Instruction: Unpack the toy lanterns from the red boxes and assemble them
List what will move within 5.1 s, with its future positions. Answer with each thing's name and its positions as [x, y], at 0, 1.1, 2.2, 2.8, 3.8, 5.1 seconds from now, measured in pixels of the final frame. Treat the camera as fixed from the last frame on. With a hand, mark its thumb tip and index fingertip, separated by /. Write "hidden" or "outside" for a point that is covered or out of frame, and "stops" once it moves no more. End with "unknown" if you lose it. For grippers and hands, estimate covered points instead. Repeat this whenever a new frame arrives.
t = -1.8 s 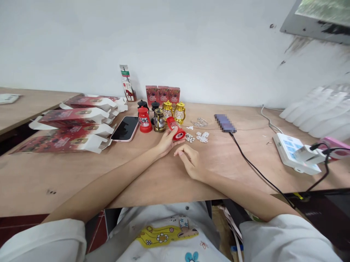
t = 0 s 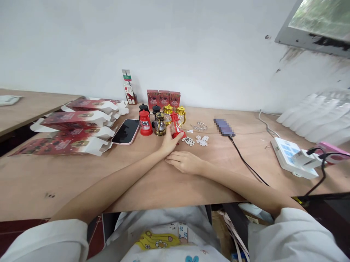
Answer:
red cardboard lantern box: [175, 100] [175, 100] [180, 101] [187, 126] [160, 140] hidden
left hand: [182, 133]/[175, 123] [181, 159]/[179, 142] [178, 152]/[175, 142] [163, 147]/[160, 130] [150, 137]/[155, 130] unknown
right hand: [172, 164]/[165, 162] [185, 141]/[181, 140] [182, 103]/[187, 92] [200, 137]/[209, 120] [184, 145]/[184, 153] [197, 129]/[197, 129]

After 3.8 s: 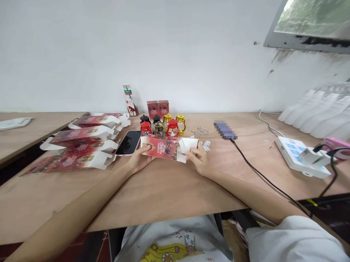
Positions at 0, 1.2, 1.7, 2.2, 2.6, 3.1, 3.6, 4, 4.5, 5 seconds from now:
red cardboard lantern box: [162, 148] hidden [156, 156] [155, 157] [154, 157] [155, 155] [144, 161] [126, 151] [131, 151] [142, 175]
right hand: [186, 152]/[187, 160] [198, 135]/[198, 135] [187, 162]/[190, 156] [172, 176]/[182, 162] [179, 173]/[177, 165] [178, 173]/[170, 168] [180, 174]/[170, 172] [177, 182]/[169, 197] [180, 181]/[171, 181] [174, 189]/[173, 187]

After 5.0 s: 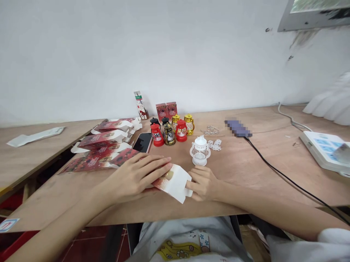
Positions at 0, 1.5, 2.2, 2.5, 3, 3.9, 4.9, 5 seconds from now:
red cardboard lantern box: [153, 173] [97, 161] stops
white toy lantern: [200, 151] [200, 151] [192, 153] [186, 156] [175, 146] [177, 153] [178, 161] [177, 162]
left hand: [161, 185]/[174, 166] [144, 156]/[147, 151] [192, 172]/[191, 154] [190, 170]/[188, 158] [183, 158]/[181, 152] [182, 162]/[174, 153] [173, 151]/[172, 153] [172, 151]/[171, 154]
right hand: [185, 188]/[184, 185] [191, 170]/[180, 168] [192, 160]/[184, 151] [188, 167]/[182, 160] [189, 165]/[188, 165] [189, 164]/[186, 155] [188, 158]/[190, 164] [189, 160]/[192, 165]

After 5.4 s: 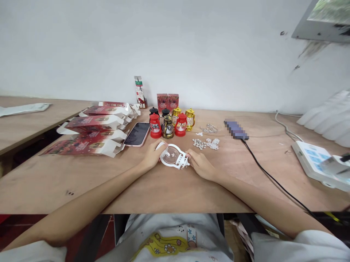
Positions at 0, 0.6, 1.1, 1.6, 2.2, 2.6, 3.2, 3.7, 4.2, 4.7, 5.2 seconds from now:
white toy lantern: [173, 156] [171, 145] [170, 144] [175, 147] [172, 148] [173, 155] [174, 159] [174, 159] [174, 159] [175, 158] [170, 151]
left hand: [169, 143]/[166, 148] [164, 138]/[163, 141] [165, 137]/[163, 140] [171, 142]/[165, 139] [175, 156]/[169, 129] [178, 162]/[180, 148] [179, 162]/[178, 151] [179, 162]/[178, 151] [180, 161]/[177, 150] [182, 161]/[178, 150] [173, 154]/[171, 143]
right hand: [187, 155]/[188, 161] [195, 141]/[198, 145] [211, 129]/[211, 132] [218, 132]/[218, 132] [193, 145]/[193, 136] [183, 158]/[179, 154] [180, 162]/[179, 161] [181, 163]/[177, 164] [182, 164]/[176, 162] [182, 162]/[178, 163] [199, 138]/[197, 137]

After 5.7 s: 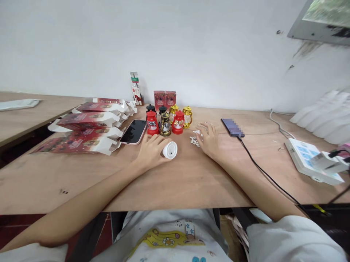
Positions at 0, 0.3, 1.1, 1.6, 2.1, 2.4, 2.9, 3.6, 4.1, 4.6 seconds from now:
white toy lantern: [168, 149] [169, 151] [169, 154] [170, 151] [168, 148] [168, 149] [169, 149] [170, 150] [171, 153] [178, 146]
left hand: [172, 154]/[171, 142] [172, 154]/[173, 144] [173, 154]/[172, 146] [175, 153]/[173, 143] [171, 151]/[168, 141] [171, 152]/[169, 143] [170, 152]/[169, 143] [174, 152]/[172, 143] [175, 154]/[173, 145] [182, 149]/[180, 141]
right hand: [197, 134]/[195, 129] [180, 151]/[178, 151] [174, 154]/[174, 155] [175, 151]/[175, 153] unknown

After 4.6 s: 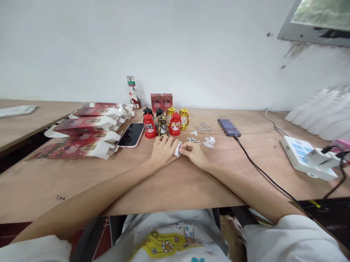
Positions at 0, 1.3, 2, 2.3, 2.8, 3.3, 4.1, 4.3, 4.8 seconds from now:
white toy lantern: [176, 148] [179, 142] [179, 142] [180, 143] [172, 140] [172, 139] [172, 134] [175, 134] [178, 137]
left hand: [180, 150]/[177, 143] [183, 145]/[180, 137] [181, 145]/[179, 137] [181, 144]/[180, 137] [179, 139]/[182, 139] [180, 140]/[182, 139] [182, 142]/[187, 140] [185, 145]/[191, 143] [186, 149]/[195, 146]
right hand: [176, 150]/[180, 151] [182, 144]/[183, 146] [181, 145]/[184, 148] [185, 147]/[185, 145] [186, 148]/[186, 145] [186, 147]/[185, 145] [199, 136]/[199, 134] [202, 134]/[202, 132] [199, 134]/[196, 133]

